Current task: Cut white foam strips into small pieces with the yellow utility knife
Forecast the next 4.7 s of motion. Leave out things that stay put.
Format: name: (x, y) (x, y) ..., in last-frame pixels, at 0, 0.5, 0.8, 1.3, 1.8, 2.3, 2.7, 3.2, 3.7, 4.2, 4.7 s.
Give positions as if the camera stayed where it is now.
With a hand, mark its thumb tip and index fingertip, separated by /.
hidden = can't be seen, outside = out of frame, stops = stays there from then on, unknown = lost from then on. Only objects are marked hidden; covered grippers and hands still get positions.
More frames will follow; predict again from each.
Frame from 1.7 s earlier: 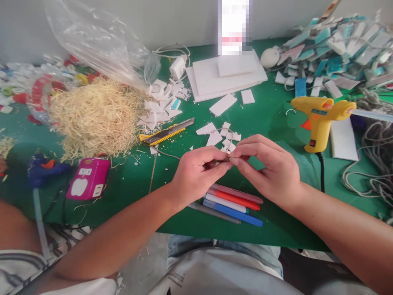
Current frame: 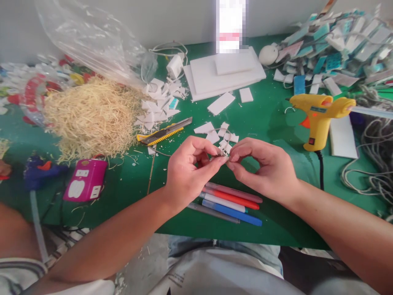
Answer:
string of small foam pieces: (222, 141) (222, 140) (220, 141) (220, 150) (222, 150) stops
left hand: (228, 158)/(216, 157) (223, 158)/(227, 162) (220, 159)/(225, 164) (226, 159)/(224, 167) (228, 156)/(223, 166) (225, 158)/(226, 165) (226, 160)/(226, 163) stops
right hand: (232, 163)/(234, 168) (233, 164)/(235, 170) (234, 163)/(236, 169) (232, 162)/(237, 165) (236, 157)/(234, 156) (231, 161)/(231, 165) (232, 161)/(234, 166) stops

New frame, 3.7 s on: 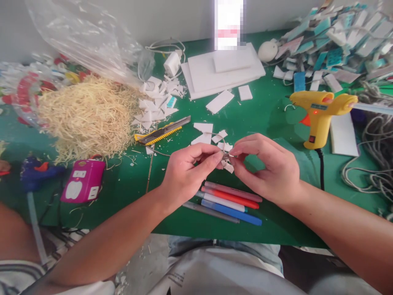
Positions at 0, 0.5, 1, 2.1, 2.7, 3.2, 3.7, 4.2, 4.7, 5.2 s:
left hand: (222, 154)/(224, 159) (224, 158)/(226, 161) (226, 161)/(223, 161) (225, 158)/(225, 163) (221, 158)/(224, 166) stops
right hand: (235, 158)/(231, 163) (234, 159)/(232, 163) (236, 158)/(233, 165) (237, 162)/(232, 166) (228, 162)/(225, 165) (233, 156)/(231, 162) (240, 148)/(234, 143) (235, 148)/(235, 152) (232, 153)/(231, 154) (240, 146)/(239, 146)

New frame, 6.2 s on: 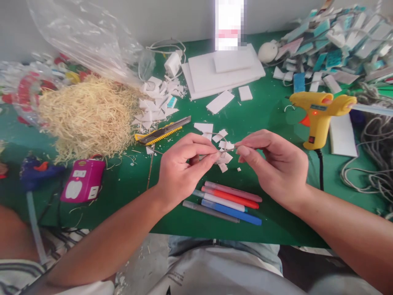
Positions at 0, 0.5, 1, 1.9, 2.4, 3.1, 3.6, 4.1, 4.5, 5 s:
white foam strip: (220, 102) (220, 102) (220, 102) (220, 102) (220, 102) (220, 102) (224, 100) (228, 113) stops
string of small foam pieces: (222, 148) (221, 150) (207, 136) (216, 47) (237, 36) outside hidden hidden hidden hidden
left hand: (217, 154)/(218, 159) (211, 151)/(212, 157) (189, 115)/(186, 113) unknown
right hand: (237, 149)/(240, 154) (237, 142)/(237, 151) (236, 134)/(231, 132) (223, 147)/(222, 131) (226, 146)/(230, 154) (222, 147)/(227, 155) (222, 150)/(226, 158) (223, 147)/(222, 152) (227, 142)/(221, 134) (235, 143)/(222, 138)

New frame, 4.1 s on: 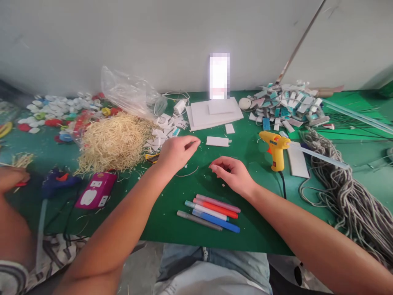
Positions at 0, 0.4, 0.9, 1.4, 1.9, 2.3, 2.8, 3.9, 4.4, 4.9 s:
yellow utility knife: (152, 157) (152, 157) (152, 157) (152, 157) (152, 157) (169, 151) (166, 133) (180, 149) (178, 150) (137, 131)
white foam strip: (217, 142) (217, 142) (217, 142) (217, 142) (217, 141) (216, 154) (215, 160) stops
left hand: (196, 144)/(198, 141) (187, 146)/(192, 128) (187, 147)/(190, 143) (177, 148)/(184, 146) (177, 152)/(181, 144) (178, 149)/(181, 147) (166, 138)/(168, 122) (177, 146)/(183, 138) (176, 134)/(177, 148) (140, 129)/(139, 126)
right hand: (209, 166)/(210, 170) (212, 163)/(210, 157) (219, 164)/(209, 160) (214, 162)/(205, 162) (212, 160)/(212, 145) (215, 158)/(214, 148) (216, 159)/(213, 152) (216, 161)/(212, 154) stops

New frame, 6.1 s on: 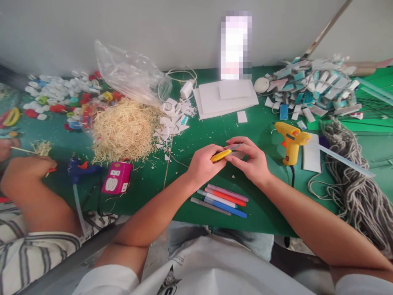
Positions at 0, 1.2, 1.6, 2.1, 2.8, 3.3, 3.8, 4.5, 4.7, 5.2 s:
yellow utility knife: (224, 153) (252, 146) (266, 142) (263, 143) (262, 144) (259, 145) stops
white foam strip: hidden (233, 161) (233, 164) (207, 142) (214, 131) (194, 144) (193, 145) (190, 136) (215, 134) (202, 129)
short piece of gray cord: (184, 165) (184, 165) (184, 165) hidden hidden (196, 164) (199, 174) stops
left hand: (225, 157)/(225, 156) (224, 162)/(231, 153) (226, 168)/(235, 156) (201, 150)/(206, 137) (213, 139)/(215, 127) (195, 153)/(197, 141) (193, 156)/(193, 137) (192, 143)/(195, 130) (211, 140)/(215, 133) (202, 134)/(202, 126)
right hand: (225, 158)/(224, 152) (257, 131)/(256, 137) (270, 125)/(270, 133) (267, 127)/(268, 133) (265, 129)/(265, 133) (263, 130)/(263, 133) (259, 130)/(260, 132) stops

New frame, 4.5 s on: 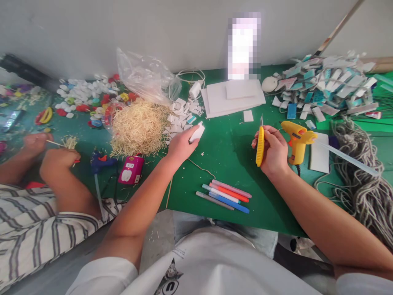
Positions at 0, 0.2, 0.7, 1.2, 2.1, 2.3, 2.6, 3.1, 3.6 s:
yellow utility knife: (260, 143) (262, 144) (261, 143) (260, 144) (258, 143) (255, 143) (249, 144) (222, 137) (197, 133)
white foam strip: (197, 134) (220, 132) (208, 127) (227, 128) (229, 147) stops
left hand: (199, 141)/(202, 128) (217, 138)/(221, 131) (208, 132)/(209, 124) (226, 136)/(230, 126) (218, 152)/(227, 141) (221, 148)/(225, 139) (227, 151)/(239, 143) (227, 156)/(227, 144) (198, 140)/(190, 123)
right hand: (263, 130)/(264, 131) (264, 129)/(265, 131) (264, 129)/(265, 130) (264, 129)/(265, 130) (261, 134)/(262, 131) (259, 135)/(262, 130) (253, 134)/(258, 128) (257, 130)/(246, 144) (231, 150)/(234, 130)

